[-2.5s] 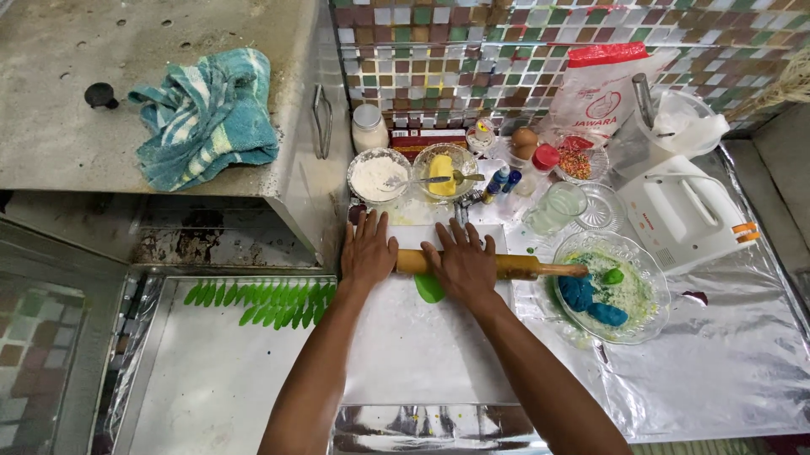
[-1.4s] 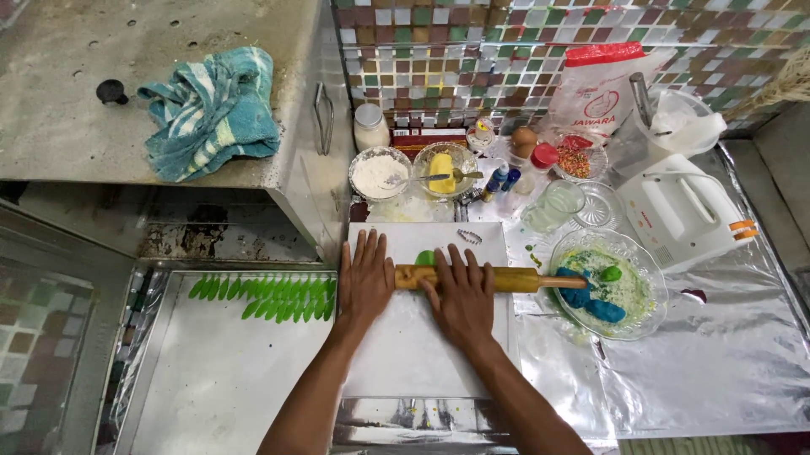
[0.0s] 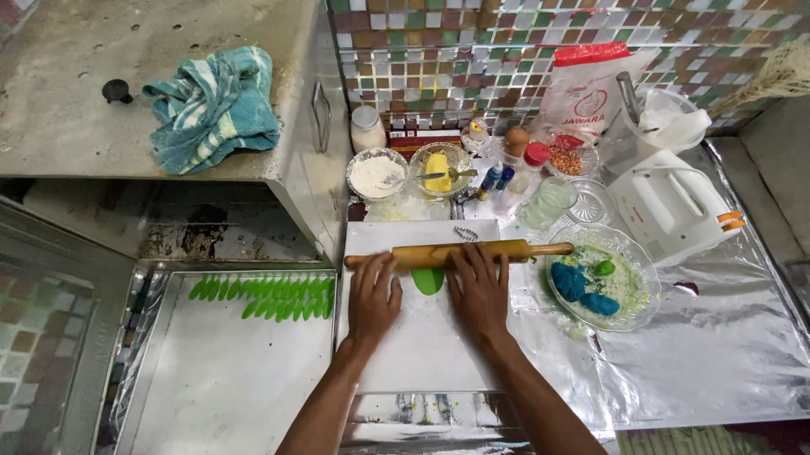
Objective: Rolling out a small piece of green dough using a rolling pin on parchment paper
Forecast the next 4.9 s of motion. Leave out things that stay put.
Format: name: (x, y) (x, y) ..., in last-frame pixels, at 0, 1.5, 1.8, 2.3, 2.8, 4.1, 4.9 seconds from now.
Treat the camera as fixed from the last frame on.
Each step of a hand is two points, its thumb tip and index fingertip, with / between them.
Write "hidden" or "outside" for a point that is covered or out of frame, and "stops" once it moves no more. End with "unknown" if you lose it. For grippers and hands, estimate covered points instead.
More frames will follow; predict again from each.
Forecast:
wooden rolling pin: (457, 255) (456, 241) (456, 241) (456, 241) (456, 238) stops
left hand: (395, 276)/(397, 259) (429, 286)/(429, 283) (427, 270)/(426, 268) (428, 274)/(428, 275) (428, 276)/(428, 276) (421, 255)/(419, 250) (431, 263)/(432, 259)
right hand: (450, 273)/(453, 252) (459, 270)/(451, 240) (459, 269)/(451, 240) (457, 268)/(451, 240) (449, 248)/(453, 225) stops

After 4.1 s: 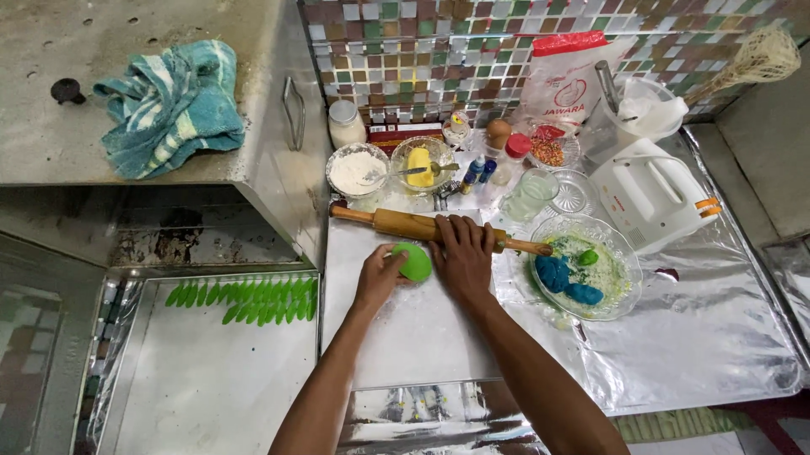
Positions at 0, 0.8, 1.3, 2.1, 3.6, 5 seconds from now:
wooden rolling pin: (438, 230) (438, 230) (438, 230) (437, 233) (437, 263) (433, 238)
left hand: (405, 253)/(403, 248) (416, 260)/(416, 256) (414, 268)/(411, 246) (404, 272)/(403, 268) (372, 238)/(375, 239) (368, 196)/(371, 220)
right hand: (432, 244)/(439, 216) (432, 244)/(439, 216) (433, 244)/(438, 216) (434, 246)/(441, 219) (431, 246)/(437, 251) (422, 205)/(432, 201)

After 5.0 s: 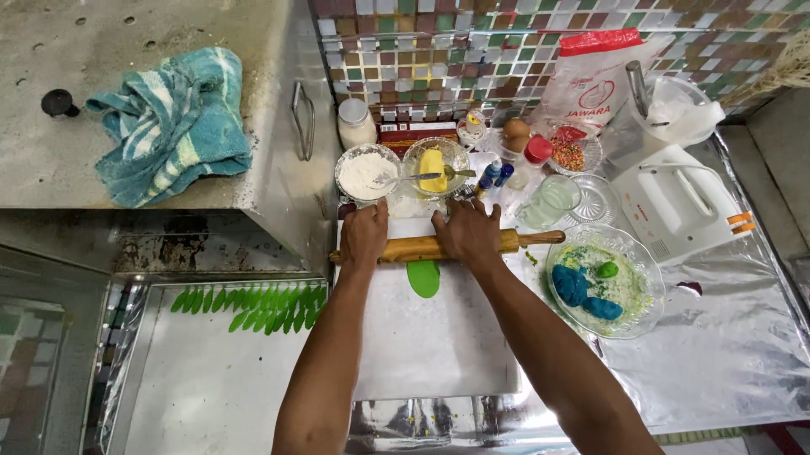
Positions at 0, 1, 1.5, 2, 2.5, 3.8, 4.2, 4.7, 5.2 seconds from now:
wooden rolling pin: (447, 246) (452, 276) (453, 280) (450, 265) (450, 254) (449, 254) (450, 268) (451, 284) (450, 275)
left hand: (380, 201)/(383, 225) (395, 257)/(390, 237) (398, 266)/(386, 241) (403, 245)/(387, 221) (401, 227)/(387, 211) (401, 237)/(396, 220) (403, 253)/(397, 232) (402, 281)/(399, 256) (404, 259)/(393, 236)
right hand: (436, 211)/(446, 205) (443, 276)/(453, 247) (437, 286)/(453, 257) (435, 254)/(450, 230) (432, 228)/(448, 210) (432, 230)/(449, 212) (436, 256)/(451, 233) (433, 300)/(452, 263) (433, 276)/(449, 248)

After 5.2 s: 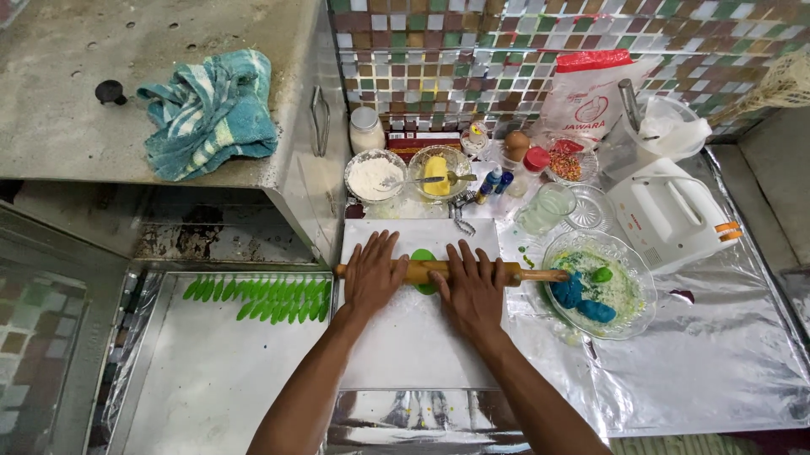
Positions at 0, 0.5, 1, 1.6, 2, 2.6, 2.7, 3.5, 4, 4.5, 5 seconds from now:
wooden rolling pin: (451, 273) (452, 265) (452, 258) (451, 252) (451, 260) (451, 282) (451, 281) (451, 256) (451, 254) (452, 282) (453, 297)
left hand: (407, 257)/(397, 235) (404, 244)/(394, 224) (401, 232)/(391, 214) (399, 222)/(395, 217) (398, 236)/(392, 220) (399, 277)/(389, 252) (400, 274)/(389, 250) (400, 233)/(383, 218) (399, 231)/(382, 215) (397, 271)/(381, 249) (392, 287)/(386, 271)
right hand: (434, 273)/(450, 247) (432, 255)/(448, 239) (433, 240)/(449, 226) (436, 229)/(450, 215) (436, 244)/(451, 225) (433, 302)/(448, 265) (434, 298)/(448, 263) (431, 241)/(444, 227) (432, 238)/(446, 222) (432, 300)/(447, 265) (439, 329)/(451, 300)

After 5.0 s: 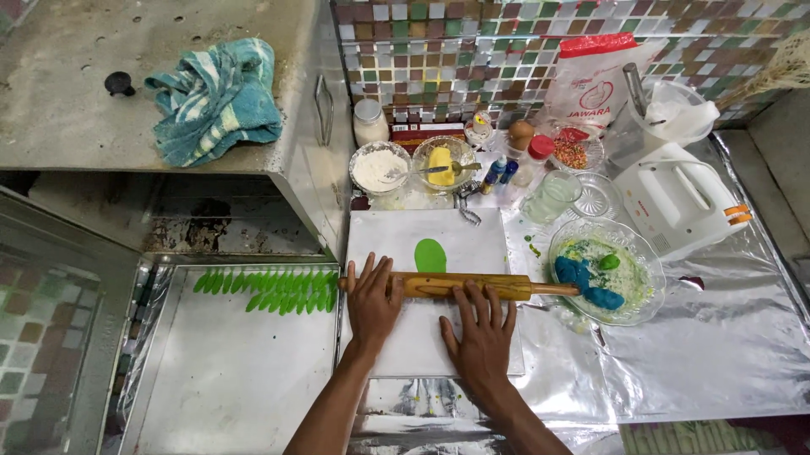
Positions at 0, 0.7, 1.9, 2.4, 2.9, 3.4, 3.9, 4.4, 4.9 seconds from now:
wooden rolling pin: (458, 286) (458, 270) (457, 228) stops
left hand: (397, 277)/(391, 261) (416, 280)/(398, 252) (406, 282)/(401, 262) (407, 283)/(404, 262) (415, 288)/(419, 273) (433, 283)/(442, 275) (434, 283)/(436, 278) (429, 264)/(428, 262) (419, 246)/(420, 244)
right hand: (445, 317)/(457, 288) (431, 306)/(447, 267) (443, 243)/(452, 212) (460, 241)/(462, 220) stops

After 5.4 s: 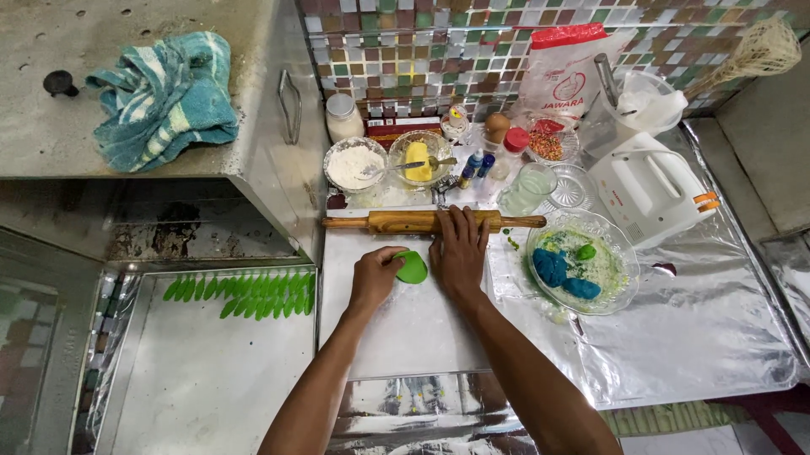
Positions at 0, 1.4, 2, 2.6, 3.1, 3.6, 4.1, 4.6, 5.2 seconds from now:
wooden rolling pin: (434, 221) (434, 221) (435, 227) (438, 241) (445, 268) (441, 269) (440, 260) (440, 254) (438, 246)
left hand: (401, 260)/(407, 251) (409, 275)/(400, 254) (399, 272)/(395, 256) (380, 264)/(383, 252) (377, 262)/(364, 242) (365, 252)/(368, 247) (360, 239)/(360, 238) (359, 231)/(355, 218) (361, 216)/(358, 203)
right hand: (440, 241)/(439, 211) (438, 239)/(438, 211) (435, 245)/(441, 207) (434, 259)/(434, 229) (443, 286)/(441, 256) (434, 272)/(434, 254) (429, 239)/(439, 240) (429, 226)/(440, 211) (430, 210)/(443, 197)

